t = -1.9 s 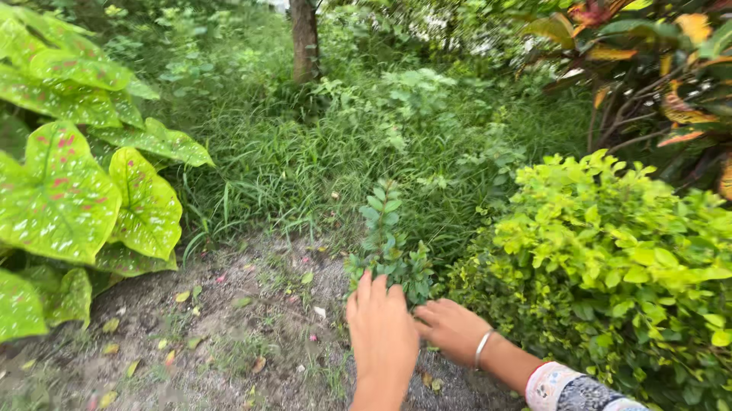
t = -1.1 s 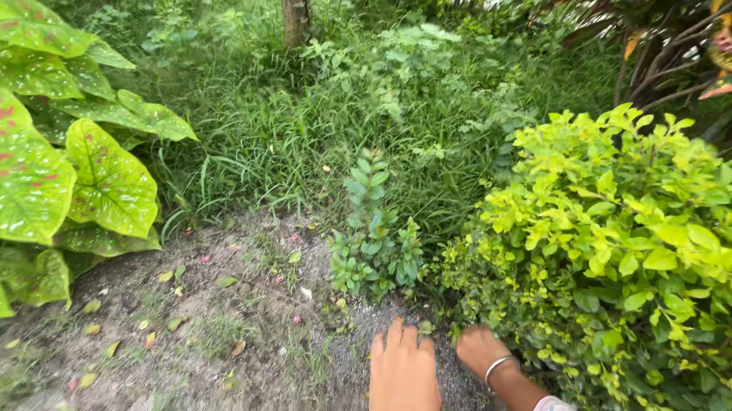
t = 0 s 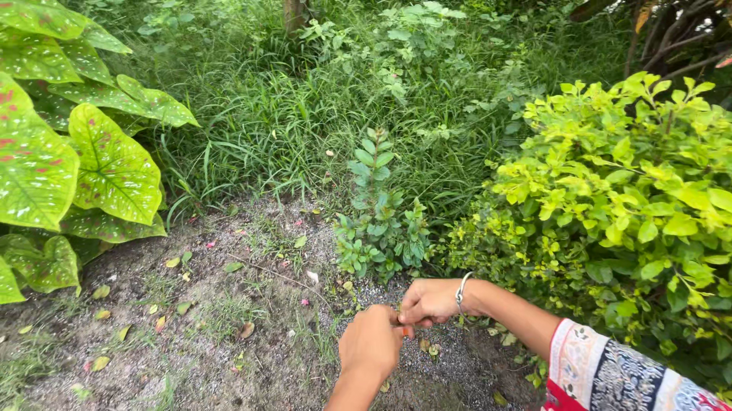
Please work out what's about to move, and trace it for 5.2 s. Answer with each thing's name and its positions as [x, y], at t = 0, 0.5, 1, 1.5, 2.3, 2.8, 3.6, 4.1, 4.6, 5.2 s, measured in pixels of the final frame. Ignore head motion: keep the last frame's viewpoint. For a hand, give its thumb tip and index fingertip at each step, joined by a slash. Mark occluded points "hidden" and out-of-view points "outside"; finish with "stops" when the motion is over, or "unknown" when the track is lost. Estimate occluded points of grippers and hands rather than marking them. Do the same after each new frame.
small bunch of green grass weeds: [399, 316] [403, 298] [384, 297] [391, 297] [374, 289] [391, 284] [331, 304] [359, 292] [375, 283] [403, 274]
left hand: [402, 333]/[404, 330] [396, 307]/[395, 310] [373, 307]/[373, 312] [384, 307]/[381, 311] [372, 296]/[369, 289] [381, 293]/[380, 293] [323, 320]/[317, 314] [349, 307]/[343, 308] [364, 298]/[356, 293] [395, 296]/[387, 285]
right hand: [401, 322]/[412, 335] [447, 309]/[445, 308] [437, 285]/[438, 288] [439, 294]/[440, 298] [379, 283]/[378, 290] [404, 269]/[405, 281] [364, 331]/[366, 331] [362, 329]/[371, 328] [373, 299]/[372, 300] [434, 271]/[436, 264]

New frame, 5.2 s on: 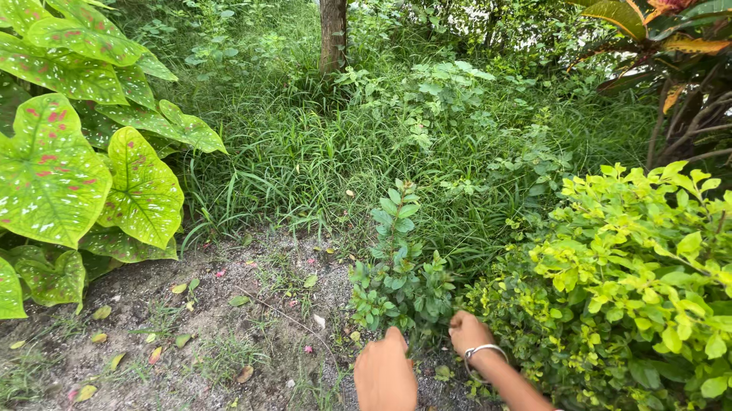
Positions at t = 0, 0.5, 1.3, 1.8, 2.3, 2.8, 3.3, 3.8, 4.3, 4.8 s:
small bunch of green grass weeds: [416, 341] [402, 367] [355, 336] [294, 337] [298, 329] [270, 291] [274, 285] [262, 280] [283, 306] hidden
left hand: [406, 367]/[398, 352] [380, 377]/[385, 368] [333, 347]/[339, 336] [282, 366]/[287, 370] [280, 354]/[284, 353] [269, 308]/[274, 300] [273, 307]/[275, 318] [268, 295]/[279, 287] [295, 321]/[286, 314] [300, 329]/[296, 322]
right hand: [446, 336]/[448, 328] [436, 341]/[442, 333] [335, 358]/[342, 365] [293, 355]/[306, 369] [310, 328]/[320, 338] [366, 271]/[363, 277] [295, 340]/[298, 322] [276, 312]/[277, 318] [307, 289]/[309, 273] [331, 378]/[334, 375]

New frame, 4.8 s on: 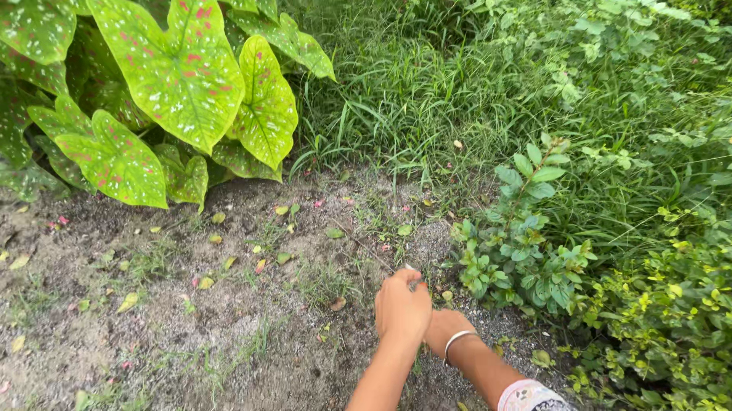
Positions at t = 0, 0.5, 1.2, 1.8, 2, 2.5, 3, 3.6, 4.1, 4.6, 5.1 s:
left hand: [422, 285]/[415, 276] [438, 287]/[433, 276] [539, 313]/[534, 291] [542, 334]/[539, 310] [557, 342]/[554, 324] [591, 353]/[587, 329] [645, 403]/[647, 377] [387, 345]/[381, 333] [549, 344]/[540, 324] [557, 308]/[549, 295] [504, 276]/[498, 265]
right hand: [428, 335]/[430, 332] [464, 329]/[462, 331] [617, 313]/[608, 313] [556, 378]/[562, 335] [551, 381]/[554, 344] [525, 371]/[525, 350] outside [418, 313]/[429, 304] [459, 316]/[456, 293] [544, 321]/[551, 311] [532, 272]/[532, 259]

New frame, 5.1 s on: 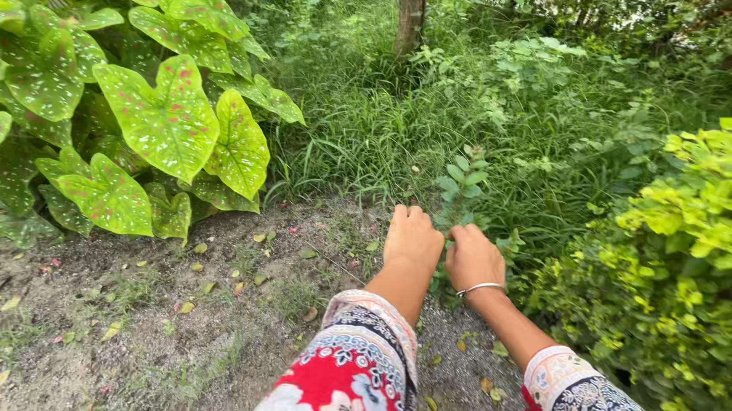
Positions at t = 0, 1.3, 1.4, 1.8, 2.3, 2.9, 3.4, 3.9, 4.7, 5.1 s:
small pale green leaf: hidden hidden hidden hidden hidden [484, 315] [471, 306] hidden hidden hidden
left hand: [426, 252]/[423, 245] [453, 278]/[451, 268] [435, 280]/[433, 272] [426, 317]/[427, 309] [432, 341]/[433, 334] [417, 346]/[415, 337] [405, 337]/[402, 328] [388, 294]/[386, 280] [354, 202]/[359, 197] [349, 187]/[354, 182]
right hand: [452, 248]/[451, 238] [485, 297]/[518, 253] [459, 307]/[497, 270] [478, 314]/[511, 311] [472, 317]/[491, 307] [489, 315]/[490, 318] [474, 307]/[476, 316] [410, 269]/[402, 268] [434, 249]/[431, 248] [394, 165]/[392, 164]

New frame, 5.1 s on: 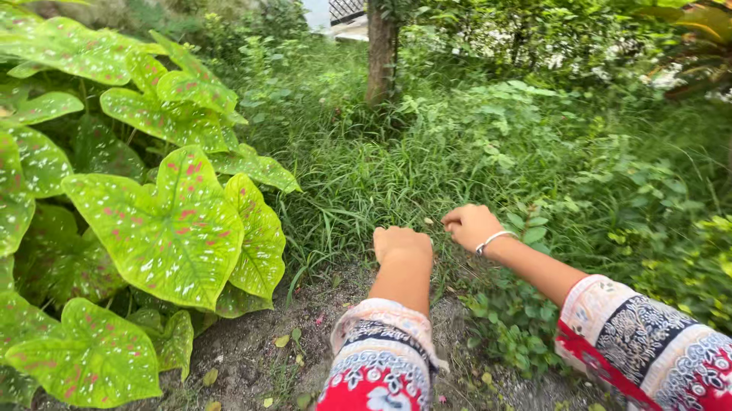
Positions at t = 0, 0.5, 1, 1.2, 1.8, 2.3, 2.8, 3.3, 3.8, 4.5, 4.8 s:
left hand: [419, 261]/[415, 251] [415, 269]/[408, 265] [397, 288]/[394, 285] [398, 281]/[396, 275] [379, 273]/[374, 264] [336, 298]/[330, 290] [357, 303]/[354, 300] [389, 287]/[384, 279] [482, 289]/[477, 284] [542, 311]/[538, 298] [557, 395]/[552, 384]
right hand: [450, 224]/[443, 221] [451, 298]/[441, 300] [442, 321]/[441, 318] [449, 249]/[448, 249] [487, 226]/[486, 225] [386, 299]/[366, 283] [389, 307]/[387, 303] [439, 243]/[442, 240] [538, 233]/[525, 222] [536, 397]/[538, 380] [526, 382]/[532, 385]

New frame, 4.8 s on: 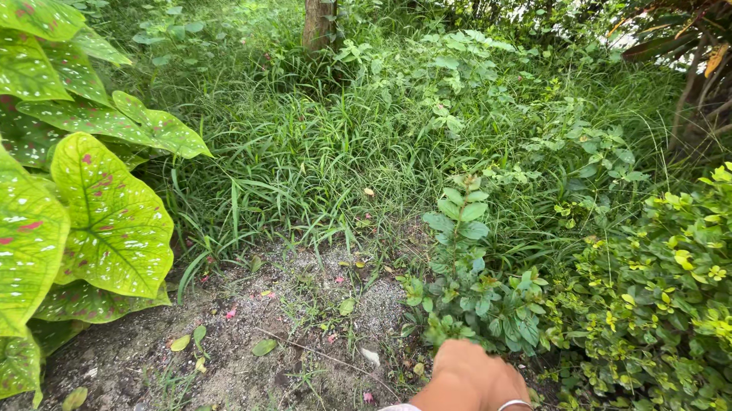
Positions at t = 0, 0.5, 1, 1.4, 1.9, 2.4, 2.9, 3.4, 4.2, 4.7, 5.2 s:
left hand: [489, 393]/[485, 378] [437, 348]/[433, 329] [433, 358]/[430, 339] [429, 346]/[426, 325] [420, 343]/[416, 315] [418, 354]/[416, 340] [384, 333]/[384, 324] [363, 262]/[359, 231] [358, 301]/[354, 273] [359, 298]/[354, 276] [337, 300]/[334, 281]
right hand: [462, 367]/[467, 369] [472, 357]/[460, 338] [472, 349]/[477, 367] [457, 356]/[449, 323] [440, 346]/[435, 335] [461, 352]/[460, 352] [432, 369]/[427, 360] [434, 219]/[424, 203] [388, 352]/[388, 350] [384, 335]/[386, 336] [417, 238]/[412, 232]

